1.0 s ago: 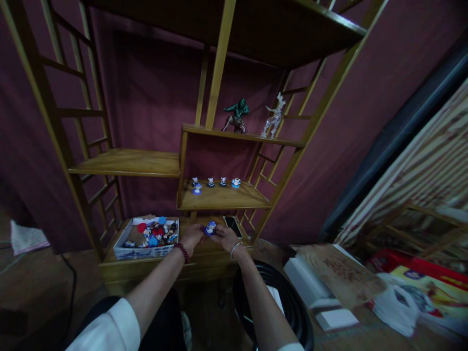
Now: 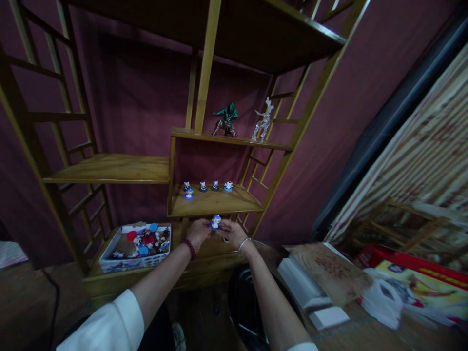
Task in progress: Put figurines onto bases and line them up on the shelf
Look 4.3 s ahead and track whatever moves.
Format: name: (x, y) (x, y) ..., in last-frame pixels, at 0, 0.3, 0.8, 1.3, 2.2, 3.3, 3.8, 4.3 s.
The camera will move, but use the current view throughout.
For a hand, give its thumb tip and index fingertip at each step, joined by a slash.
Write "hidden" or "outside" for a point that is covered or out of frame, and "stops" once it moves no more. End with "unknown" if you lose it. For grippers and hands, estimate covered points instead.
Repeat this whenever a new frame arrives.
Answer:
purple and white figurine on a purple base: (216, 222) (218, 218) (217, 210) (214, 204) (211, 198) (207, 194) stops
left hand: (212, 230)/(215, 226) (213, 225)/(217, 222) (210, 217)/(215, 214) (208, 212)/(211, 206) (206, 209)/(209, 202) (206, 206)/(208, 200) stops
right hand: (214, 233)/(214, 225) (216, 228)/(215, 221) (216, 220)/(216, 214) (214, 213)/(215, 206) (210, 206)/(212, 200) (207, 201)/(208, 195) stops

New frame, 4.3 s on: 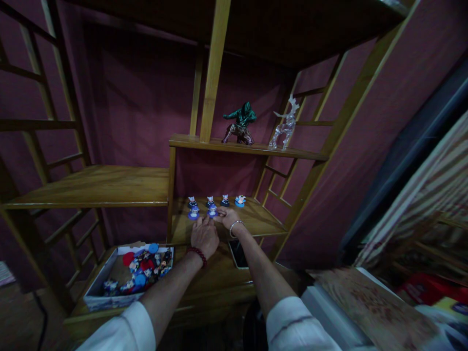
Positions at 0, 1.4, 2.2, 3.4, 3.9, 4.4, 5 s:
left hand: (214, 227)/(215, 222) (214, 227)/(215, 220) (214, 227)/(213, 220) (211, 236)/(215, 230) (208, 248)/(215, 243) (202, 260)/(212, 257) (176, 278)/(182, 279)
right hand: (213, 219)/(213, 211) (213, 218)/(212, 211) (213, 218)/(213, 211) (219, 221)/(218, 217) (217, 230)/(216, 231) (211, 243)/(209, 244) (185, 266)/(180, 268)

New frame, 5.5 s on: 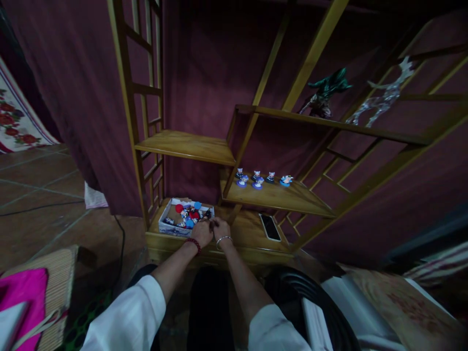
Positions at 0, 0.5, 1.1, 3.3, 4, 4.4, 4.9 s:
left hand: (210, 227)/(213, 227) (196, 226)/(200, 228) (195, 223)/(196, 226) (186, 217)/(187, 218) (187, 215)/(185, 216) unknown
right hand: (212, 222)/(208, 221) (202, 222)/(199, 221) (198, 220)/(195, 220) (193, 225)/(188, 221) (192, 225)/(189, 219) stops

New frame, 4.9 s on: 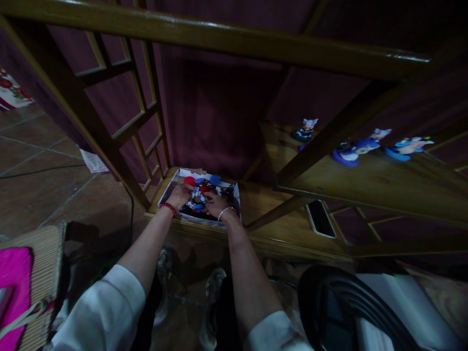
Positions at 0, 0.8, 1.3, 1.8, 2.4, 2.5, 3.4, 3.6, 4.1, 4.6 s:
left hand: (193, 197)/(196, 190) (200, 196)/(205, 193) (205, 195)/(210, 194) (194, 193)/(197, 191) (201, 215)/(197, 208) (202, 216)/(198, 207) (193, 194)/(194, 193) (195, 195)/(196, 192) (193, 192)/(195, 190) (193, 188)/(193, 186)
right hand: (205, 206)/(202, 194) (208, 199)/(207, 191) (212, 205)/(214, 201) (212, 206)/(211, 202) (211, 206)/(212, 210) (210, 207)/(211, 209) (209, 204)/(208, 202) stops

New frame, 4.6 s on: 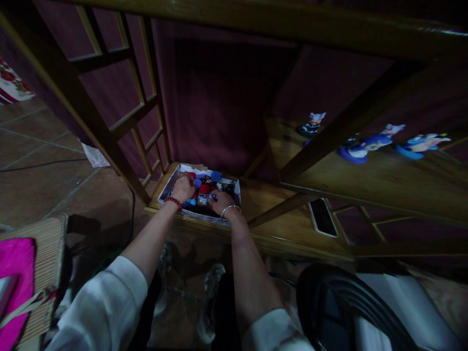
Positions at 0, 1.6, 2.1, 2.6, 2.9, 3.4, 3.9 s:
round purple base: (197, 182) (202, 192) stops

